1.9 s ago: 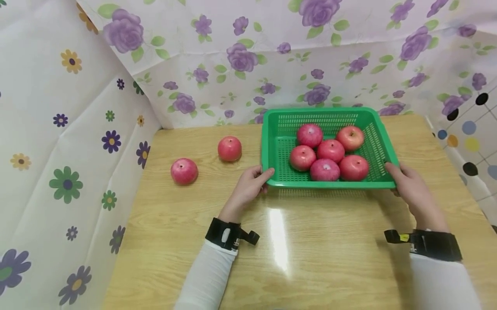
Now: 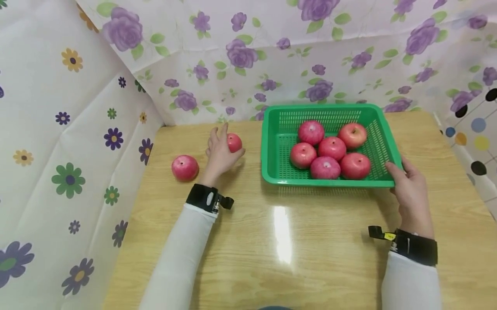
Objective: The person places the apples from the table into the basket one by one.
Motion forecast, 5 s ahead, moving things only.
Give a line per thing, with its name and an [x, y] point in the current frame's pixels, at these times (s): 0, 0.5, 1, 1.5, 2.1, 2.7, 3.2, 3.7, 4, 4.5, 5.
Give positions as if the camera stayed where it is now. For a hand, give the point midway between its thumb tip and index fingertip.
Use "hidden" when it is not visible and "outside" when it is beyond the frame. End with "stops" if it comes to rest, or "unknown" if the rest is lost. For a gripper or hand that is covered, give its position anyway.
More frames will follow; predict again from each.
red apple: [231, 145] [233, 143] [232, 144] [232, 146] [232, 143] [258, 120] [285, 126] [288, 136] [289, 139] stops
left hand: [234, 136] [238, 141] [238, 143] [235, 144] [234, 138] [261, 118] [289, 129] [290, 137] stops

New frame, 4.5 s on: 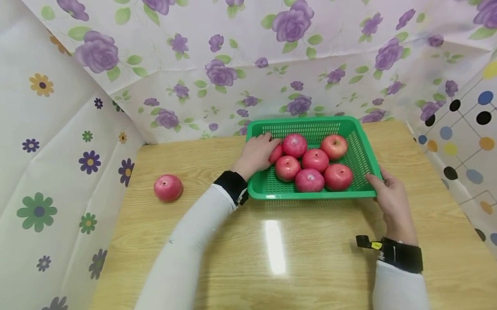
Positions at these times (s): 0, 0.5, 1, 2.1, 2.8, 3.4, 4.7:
pinkish-red apple: [168, 188] [168, 188] [168, 188] [168, 188] [170, 186] [172, 185] [180, 180]
left hand: [273, 151] [273, 150] [275, 148] [193, 163] [177, 177] [180, 181] [187, 175]

